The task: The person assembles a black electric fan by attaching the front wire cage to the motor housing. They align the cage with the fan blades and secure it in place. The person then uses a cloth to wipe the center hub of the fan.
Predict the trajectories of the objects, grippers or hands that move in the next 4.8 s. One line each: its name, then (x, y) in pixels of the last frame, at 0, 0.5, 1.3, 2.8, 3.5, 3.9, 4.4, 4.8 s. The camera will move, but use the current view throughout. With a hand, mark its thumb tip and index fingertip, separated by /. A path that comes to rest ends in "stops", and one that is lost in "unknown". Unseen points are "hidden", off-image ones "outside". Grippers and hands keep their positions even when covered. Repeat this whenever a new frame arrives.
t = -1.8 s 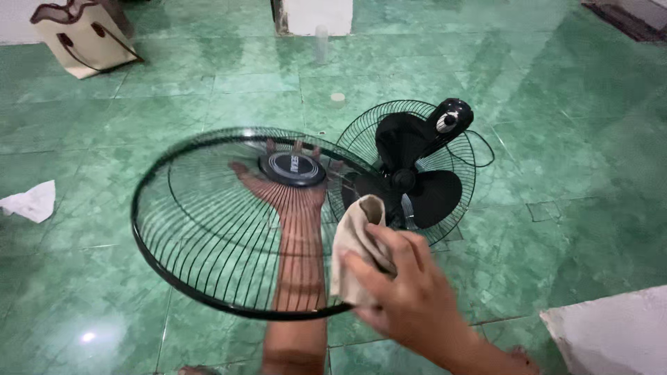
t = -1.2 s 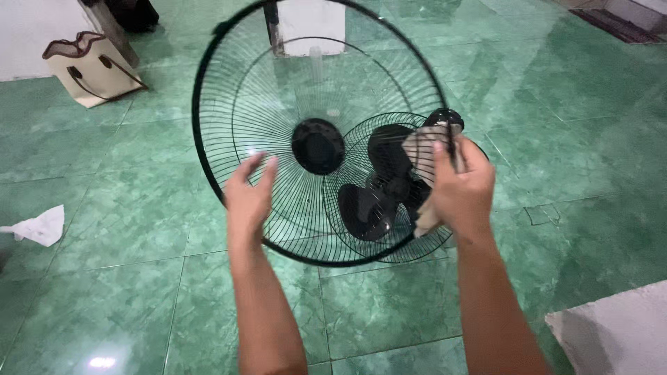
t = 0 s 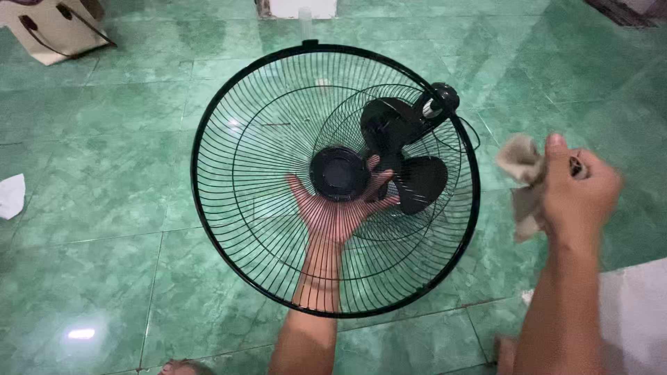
black wire front fan cage: (337, 177) (367, 182) (360, 187) (360, 191) (358, 198) (361, 200) (349, 196) (347, 193)
beige cloth: (524, 182) (380, 225) (391, 203) (383, 211) (394, 214) (396, 211) (375, 222) (374, 219)
round black hub cap: (339, 173) (363, 184) (365, 189) (360, 192) (358, 198) (357, 196) (348, 190) (348, 189)
left hand: (284, 176)/(352, 144) (320, 181)/(361, 162) (319, 176)/(367, 156) (341, 180)/(362, 168) (331, 180)/(363, 170) (323, 178)/(359, 157) (308, 179)/(345, 158) (305, 179)/(344, 156)
right hand: (543, 144)/(538, 168) (370, 209)/(368, 150) (370, 169)/(375, 151) (364, 168)/(372, 168) (362, 174)/(373, 169) (367, 186)/(373, 167) (357, 234)/(359, 208) (355, 229)/(361, 209)

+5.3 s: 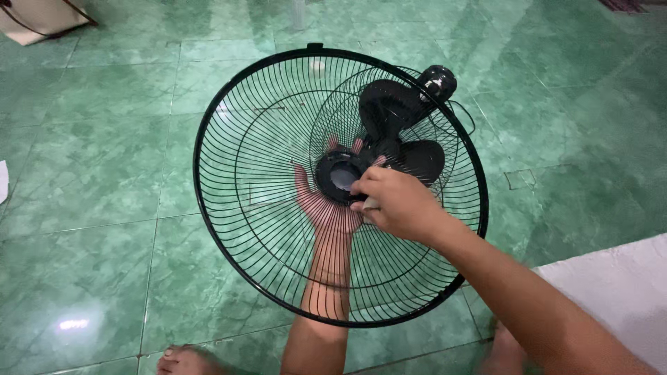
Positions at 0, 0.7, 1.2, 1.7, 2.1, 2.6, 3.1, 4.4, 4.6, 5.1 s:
black wire front fan cage: (341, 182) (340, 183) (331, 178) (323, 171) (292, 138) (210, 124) (221, 161) (224, 189) (236, 181) (315, 179)
beige cloth: (370, 205) (368, 210) (460, 155) (454, 268) (394, 249) (289, 212) (305, 216) (315, 244) (329, 229) (410, 215)
round black hub cap: (342, 176) (341, 179) (332, 174) (320, 170) (289, 177) (145, 263) (205, 125) (289, 121) (278, 124) (295, 154)
left hand: (298, 168)/(336, 141) (297, 169)/(333, 142) (285, 171)/(322, 138) (272, 169)/(309, 134) (248, 168)/(280, 143) (110, 277)/(115, 276) (169, 115)/(179, 89) (252, 109)/(294, 90) (251, 113)/(279, 96) (271, 141)/(298, 127)
right hand: (353, 211)/(355, 192) (355, 214)/(354, 201) (439, 147)/(456, 119) (438, 201)/(407, 216) (384, 197)/(363, 201) (285, 173)/(274, 181) (292, 189)/(283, 193) (298, 214)/(291, 218) (316, 204)/(308, 205) (389, 190)/(377, 188)

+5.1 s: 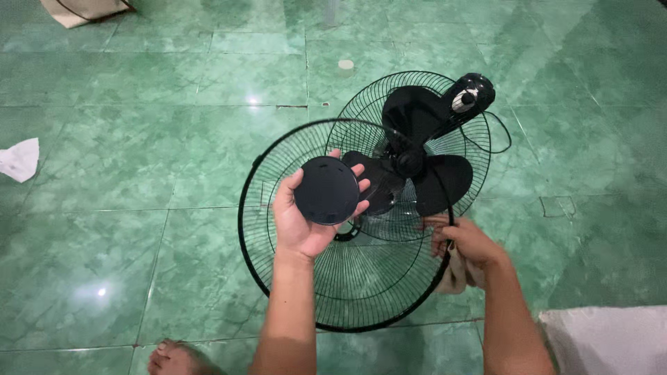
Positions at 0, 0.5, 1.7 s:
black wire front fan cage: (347, 228) (354, 261) (354, 257)
beige cloth: (459, 271) (472, 299) (506, 278)
round black hub cap: (326, 191) (360, 200) (315, 186)
left hand: (297, 172)/(337, 152) (332, 178)/(374, 159) (284, 172)/(320, 148)
right hand: (438, 233)/(423, 226) (449, 262)/(432, 251) (500, 231)/(503, 235)

